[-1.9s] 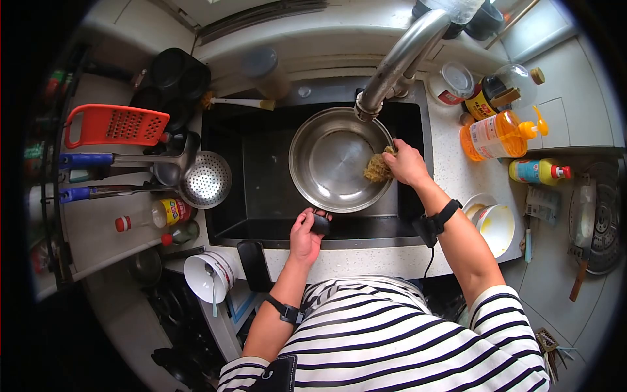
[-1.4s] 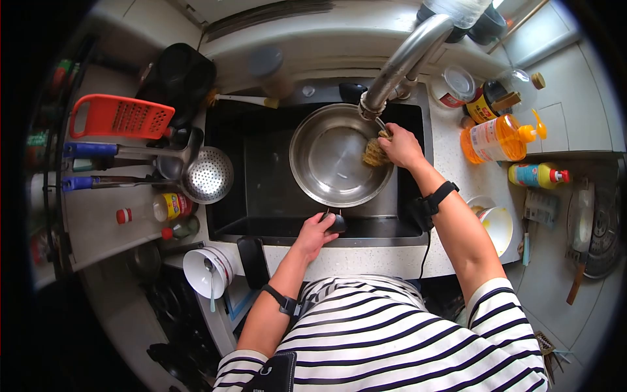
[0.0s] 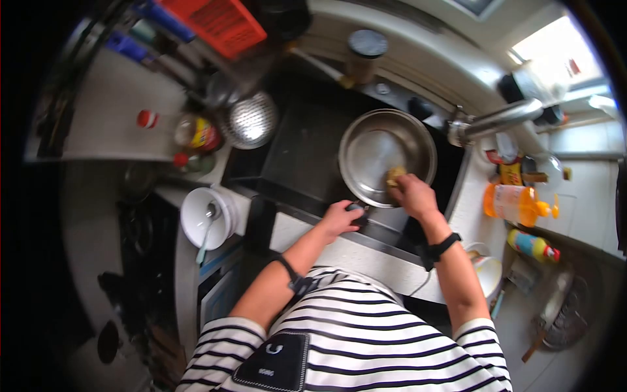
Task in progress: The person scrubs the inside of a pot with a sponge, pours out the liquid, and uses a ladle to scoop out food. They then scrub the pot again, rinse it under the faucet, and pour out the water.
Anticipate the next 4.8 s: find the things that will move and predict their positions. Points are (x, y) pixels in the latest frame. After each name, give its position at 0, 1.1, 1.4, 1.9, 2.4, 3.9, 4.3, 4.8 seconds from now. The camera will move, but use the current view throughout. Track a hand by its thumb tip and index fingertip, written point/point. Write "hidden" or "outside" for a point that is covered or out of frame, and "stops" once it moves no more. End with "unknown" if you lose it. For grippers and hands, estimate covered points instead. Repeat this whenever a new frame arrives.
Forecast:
yellow-brown scrubbing sponge: (395, 177) (425, 148) stops
right hand: (396, 190)/(400, 184) (439, 135)/(459, 107) (436, 126)/(455, 99) (439, 133)/(453, 103) stops

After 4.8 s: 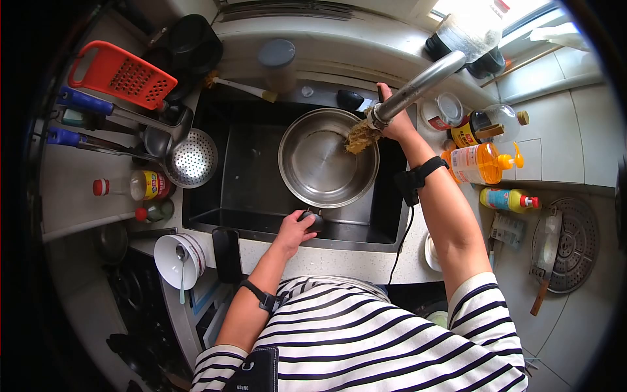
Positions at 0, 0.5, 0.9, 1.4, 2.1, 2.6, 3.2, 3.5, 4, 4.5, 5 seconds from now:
right hand: (371, 118)/(378, 86) (371, 119)/(378, 87) (373, 118)/(378, 87) (373, 118)/(378, 86) (373, 119)/(378, 87) (374, 120)/(378, 87) (374, 110)/(375, 98) (374, 112)/(376, 96) (374, 120)/(378, 88) (374, 119)/(378, 87) (370, 120)/(375, 92)

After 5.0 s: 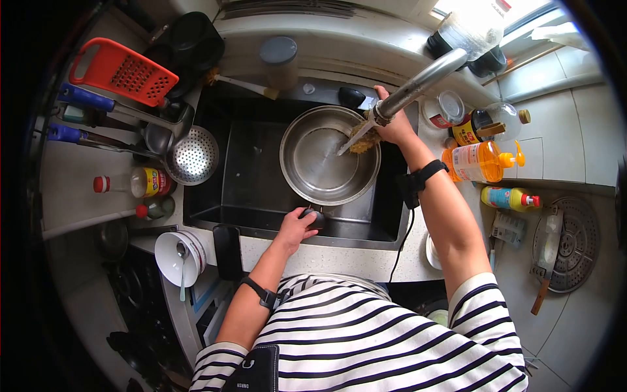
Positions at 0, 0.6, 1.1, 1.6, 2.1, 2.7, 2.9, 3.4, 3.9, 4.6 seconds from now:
yellow-brown scrubbing sponge: (363, 139) (364, 139) (362, 135) (357, 129) (358, 128) (356, 126) (357, 125) (357, 120) (347, 161) (310, 133)
metal faucet lever handle: (375, 101) (375, 101) (375, 102) (374, 100) (371, 102) (374, 101) (373, 101) (384, 92) stops
left hand: (314, 213)/(315, 211) (314, 213)/(315, 211) (314, 213)/(316, 211) (317, 213)/(317, 212) (328, 212)/(329, 212) (334, 212)/(342, 211) (334, 211)/(341, 210) (336, 212)/(336, 211) (333, 210)/(336, 206) (337, 206)/(340, 206)
right hand: (372, 118)/(376, 90) (372, 119)/(377, 92) (372, 115)/(377, 88) (365, 111)/(370, 87) (365, 111)/(368, 89) (364, 109)/(373, 85) (364, 109)/(373, 85) (370, 96)/(384, 68) (353, 165)/(345, 157) (314, 122)/(315, 122)

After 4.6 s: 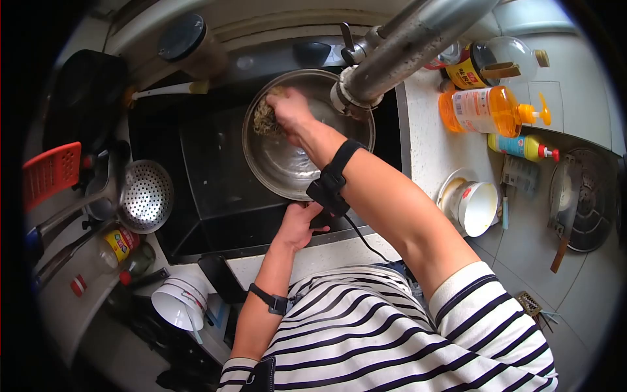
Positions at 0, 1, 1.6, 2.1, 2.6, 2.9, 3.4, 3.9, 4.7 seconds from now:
yellow-brown scrubbing sponge: (265, 116) (260, 158) (261, 159) (306, 163) (254, 143) (296, 183) (311, 172) (314, 171) (325, 155)
right hand: (264, 101)/(266, 99) (259, 156)/(260, 155) (252, 150)/(248, 146) (314, 162)/(311, 155) (252, 140)/(251, 140) (298, 183)/(302, 179) (311, 171)/(312, 165) (316, 175)/(315, 169) (329, 156)/(329, 153)

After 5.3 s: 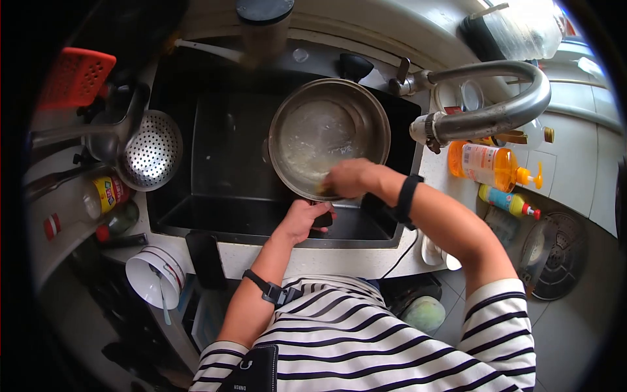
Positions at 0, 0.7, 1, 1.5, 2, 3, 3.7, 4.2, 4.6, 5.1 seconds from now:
yellow-brown scrubbing sponge: (326, 186) (358, 131) (324, 179) (355, 112) (282, 142) (313, 104) (280, 126) (318, 122) (280, 134) (278, 157)
right hand: (337, 187)/(334, 183) (361, 142)/(364, 139) (332, 183)/(332, 181) (353, 124)/(354, 113) (279, 147)/(277, 138) (318, 96)/(319, 89) (280, 125)/(279, 115) (323, 143)/(322, 119) (279, 137)/(279, 128) (284, 160)/(279, 156)

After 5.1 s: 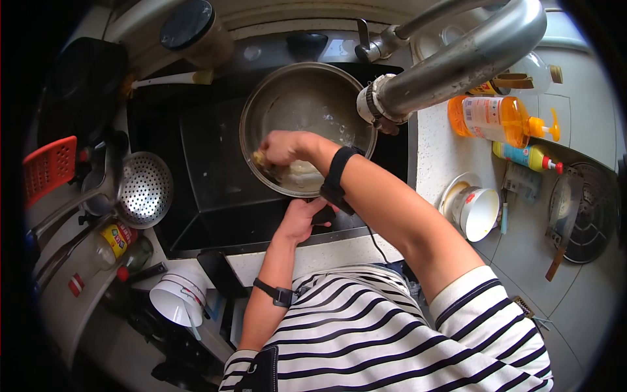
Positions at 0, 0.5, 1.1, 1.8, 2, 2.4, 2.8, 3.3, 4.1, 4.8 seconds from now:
yellow-brown scrubbing sponge: (263, 161) (274, 167) (273, 110) (328, 163) (315, 77) (330, 159) (334, 92) (327, 93) (327, 94) (332, 125)
right hand: (268, 162)/(264, 159) (289, 173)/(281, 170) (277, 117)/(274, 113) (341, 160)/(337, 158) (321, 101)/(327, 94) (338, 160)/(340, 158) (338, 110)/(338, 100) (337, 106)/(334, 96) (335, 104)/(334, 98) (342, 129)/(338, 124)

